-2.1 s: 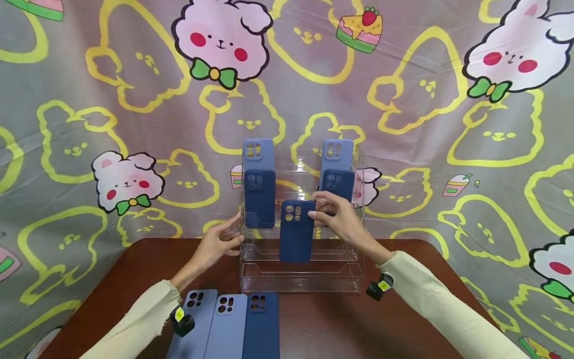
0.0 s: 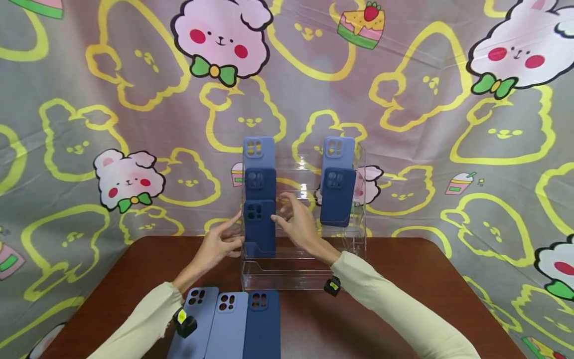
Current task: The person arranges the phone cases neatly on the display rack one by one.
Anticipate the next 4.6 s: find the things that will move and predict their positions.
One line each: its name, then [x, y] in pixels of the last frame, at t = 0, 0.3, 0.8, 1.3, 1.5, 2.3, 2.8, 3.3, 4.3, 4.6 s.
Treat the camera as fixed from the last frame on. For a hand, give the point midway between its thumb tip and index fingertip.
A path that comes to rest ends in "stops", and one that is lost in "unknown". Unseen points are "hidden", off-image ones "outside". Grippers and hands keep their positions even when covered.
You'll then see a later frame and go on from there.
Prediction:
dark blue phone case: [262, 327] [262, 327] [262, 327] [262, 327] [262, 327] [279, 334] [292, 320] [314, 254] [335, 227] [337, 228]
right hand: [275, 207] [292, 217] [296, 252] [272, 294] [265, 306] [285, 315] [298, 289] [325, 227] [346, 208] [350, 210]

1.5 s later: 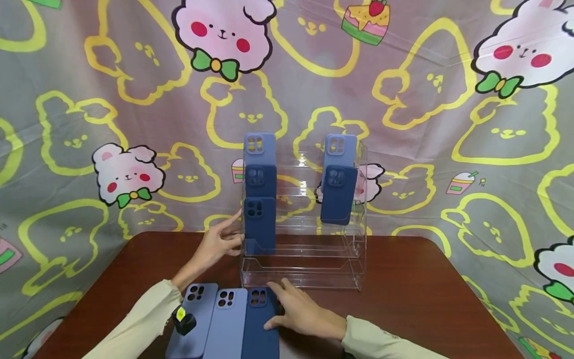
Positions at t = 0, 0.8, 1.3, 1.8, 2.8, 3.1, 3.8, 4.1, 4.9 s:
dark blue phone case: [261, 324] [278, 331] [291, 317] [315, 251] [335, 225] stops
left hand: [242, 223] [242, 223] [242, 224] [241, 224] [243, 225] [243, 224] [243, 224] [243, 224] [224, 243]
right hand: [264, 303] [284, 312] [298, 287] [325, 225] [347, 206] [351, 208] [365, 211] [364, 221] [364, 224]

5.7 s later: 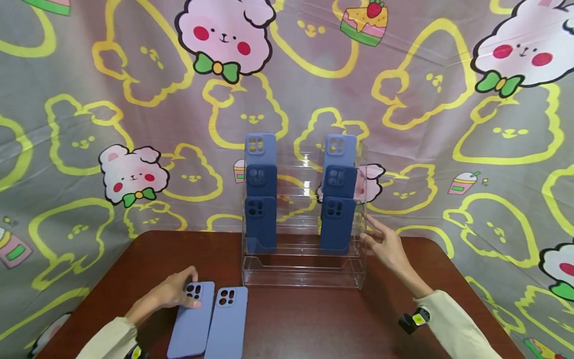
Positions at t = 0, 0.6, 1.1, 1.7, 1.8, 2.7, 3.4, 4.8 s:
light blue phone case: [192, 318] [185, 292] [196, 259] [257, 240] [262, 240] [261, 253] stops
left hand: [198, 294] [193, 264] [207, 247] [243, 223] [248, 223] [254, 237] [248, 237] [253, 237]

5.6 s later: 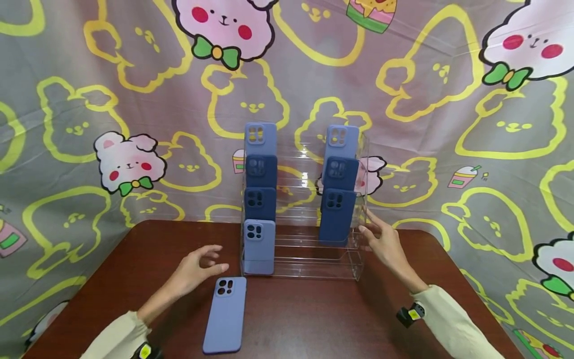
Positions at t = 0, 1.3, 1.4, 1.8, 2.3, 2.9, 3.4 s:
light blue phone case: [225, 314] [230, 320] [229, 318] [243, 300] [283, 253] [323, 228] [333, 246]
left hand: [224, 258] [225, 296] [226, 291] [241, 269] [274, 225] [312, 208] [325, 225]

